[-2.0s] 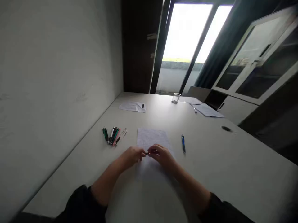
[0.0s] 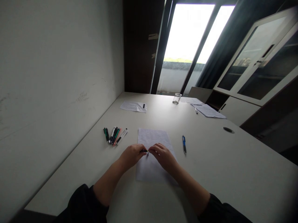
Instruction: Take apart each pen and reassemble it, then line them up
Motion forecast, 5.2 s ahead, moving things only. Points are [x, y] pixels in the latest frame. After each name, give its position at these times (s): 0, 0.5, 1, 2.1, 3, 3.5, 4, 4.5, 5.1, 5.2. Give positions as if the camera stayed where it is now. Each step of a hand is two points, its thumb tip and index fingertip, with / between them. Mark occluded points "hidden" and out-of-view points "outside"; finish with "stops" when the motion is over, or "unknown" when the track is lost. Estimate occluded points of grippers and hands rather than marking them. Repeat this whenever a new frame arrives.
yellow pen barrel: [142, 151] [142, 147] [141, 145] [142, 147] [152, 155] [154, 150] [160, 143] [152, 152] [149, 144] [149, 144]
black pen grip sleeve: hidden hidden hidden hidden hidden [159, 153] [162, 149] [160, 153] [166, 154] [165, 154]
thin ink refill: hidden [148, 146] [146, 143] [165, 145] [155, 156] stops
small pen spring: hidden [156, 145] [152, 155] stops
left hand: [146, 154]/[147, 151] [142, 149]/[146, 147] [140, 148]/[144, 145] [143, 149]/[146, 147] [153, 160]/[156, 157] [151, 152]/[152, 143] [149, 148]/[150, 142] [152, 153]/[153, 152] [146, 145]/[147, 144] [146, 145]/[147, 144]
right hand: [150, 151]/[149, 152] [159, 146]/[158, 147] [153, 156]/[152, 158] [172, 146]/[172, 145] [156, 156]/[155, 156] [160, 156]/[157, 153] [162, 152]/[159, 150] [160, 155]/[158, 151] [167, 154]/[166, 154] [165, 156]/[164, 155]

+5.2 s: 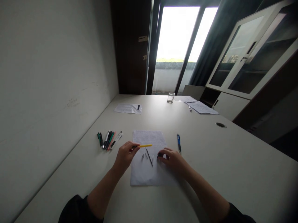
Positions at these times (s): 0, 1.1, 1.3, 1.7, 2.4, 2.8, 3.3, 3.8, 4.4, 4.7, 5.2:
yellow pen barrel: [143, 146] [161, 146] [173, 147] [165, 157] [167, 160] [167, 160] [167, 160] [166, 160] [168, 149] [155, 153] [147, 153]
left hand: [139, 148]/[141, 147] [139, 149]/[141, 148] [137, 147]/[139, 147] [135, 152]/[137, 145] stops
right hand: [160, 157]/[158, 156] [170, 149]/[168, 146] [180, 151]/[179, 150] [174, 169]/[168, 167] [177, 164]/[171, 162] [177, 164]/[171, 162] [177, 164]/[170, 161] [170, 161]/[173, 164] [174, 156]/[175, 158] [166, 158]/[165, 157] [156, 160]/[155, 150]

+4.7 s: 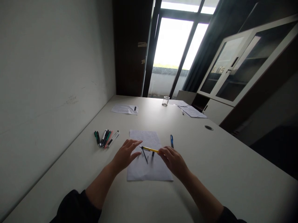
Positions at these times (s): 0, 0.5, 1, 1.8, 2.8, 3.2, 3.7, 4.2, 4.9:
yellow pen barrel: [150, 150] [143, 150] [139, 148] [140, 148] [138, 148] [138, 148] [139, 149] stops
black pen grip sleeve: [153, 154] [153, 152] [154, 149] [153, 149] [145, 148] [145, 148] [145, 149] stops
left hand: [140, 153]/[142, 141] [139, 152]/[142, 151] [136, 150]/[138, 149] [136, 150]/[139, 149] [137, 150]/[141, 148] [137, 150]/[141, 149] stops
right hand: [160, 154]/[159, 154] [152, 156]/[150, 147] [157, 150]/[156, 148] [157, 151]/[156, 148] [149, 154]/[148, 154] [154, 150]/[152, 150] stops

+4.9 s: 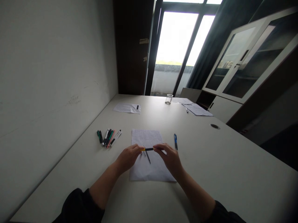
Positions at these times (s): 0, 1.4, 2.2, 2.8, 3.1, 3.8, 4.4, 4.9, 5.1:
yellow pen barrel: [142, 150] [138, 144] [135, 144] [139, 146] [140, 148] [142, 150] [142, 149] [137, 145] [137, 146]
black pen grip sleeve: [149, 149] [143, 141] [139, 140] [145, 144] [146, 146] [148, 149] [147, 148] [142, 143] [142, 143]
thin ink refill: [149, 157] [149, 157] [152, 159] [160, 145] [160, 143] [154, 149] [152, 148] [148, 141] [148, 141]
left hand: [141, 152]/[145, 150] [136, 147]/[139, 145] [134, 147]/[137, 145] [137, 150]/[140, 147] [138, 151]/[141, 149] [140, 152]/[143, 152] [138, 152]/[142, 151] [134, 149]/[138, 147] [133, 150]/[138, 148]
right hand: [156, 150]/[155, 148] [153, 155]/[148, 155] [155, 158]/[154, 161] [168, 143]/[166, 142] [169, 142]/[168, 141] [156, 151]/[155, 148] [154, 148]/[155, 148] [148, 151]/[147, 149] [146, 154]/[142, 150]

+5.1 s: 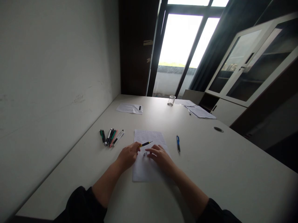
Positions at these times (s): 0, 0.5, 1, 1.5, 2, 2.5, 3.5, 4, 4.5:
silver pen tip cone: [144, 155] [144, 155] [144, 155] [144, 155] [144, 155] [144, 155] [154, 146] stops
small pen spring: [148, 154] [149, 154] [155, 143] [154, 145] [154, 146] [154, 146] [151, 143] hidden hidden
right hand: [148, 155]/[145, 151] [149, 155]/[148, 153] [158, 144]/[159, 142] [157, 145]/[158, 143] [154, 148]/[155, 145] [155, 147]/[155, 146] [155, 147]/[154, 147] stops

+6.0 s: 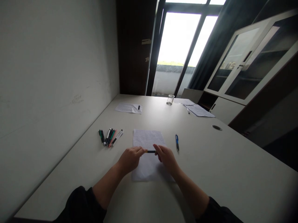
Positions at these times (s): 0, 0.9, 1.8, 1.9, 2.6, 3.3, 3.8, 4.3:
right hand: [155, 145]/[158, 157] [155, 148]/[155, 154] [156, 148]/[157, 156] [157, 148]/[156, 153] [155, 151]/[154, 149] [156, 155]/[156, 157] [154, 158]/[155, 164] [155, 154]/[154, 155]

